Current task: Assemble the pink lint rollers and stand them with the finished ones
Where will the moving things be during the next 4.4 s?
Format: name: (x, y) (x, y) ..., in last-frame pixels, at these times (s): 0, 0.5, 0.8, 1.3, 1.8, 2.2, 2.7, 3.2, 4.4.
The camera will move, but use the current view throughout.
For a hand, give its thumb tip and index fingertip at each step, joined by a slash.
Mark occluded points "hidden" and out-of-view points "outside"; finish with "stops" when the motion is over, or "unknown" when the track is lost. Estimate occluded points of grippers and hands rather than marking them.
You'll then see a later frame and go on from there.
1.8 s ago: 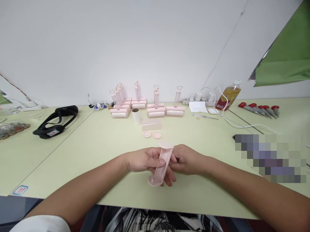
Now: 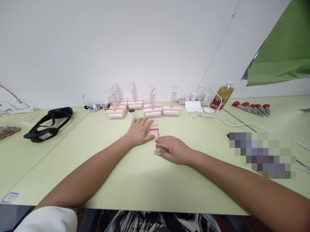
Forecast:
clear and pink roller handle: (160, 150) (161, 150) (162, 148) (161, 145) (160, 145) (155, 146) (155, 150) (156, 151) (155, 145)
left hand: (154, 136)/(153, 121) (154, 135)/(153, 122) (152, 134)/(152, 122) (152, 130)/(153, 123) (159, 148)/(156, 148) (152, 146)/(147, 146) (155, 154)/(151, 152) (162, 155)/(153, 156) (151, 147)/(157, 144)
right hand: (159, 152)/(159, 153) (160, 151)/(158, 152) (162, 149)/(159, 149) (162, 147)/(158, 147) (161, 150)/(157, 146) (161, 152)/(163, 150) (159, 154)/(167, 159) (160, 150)/(167, 160) (161, 147)/(170, 153)

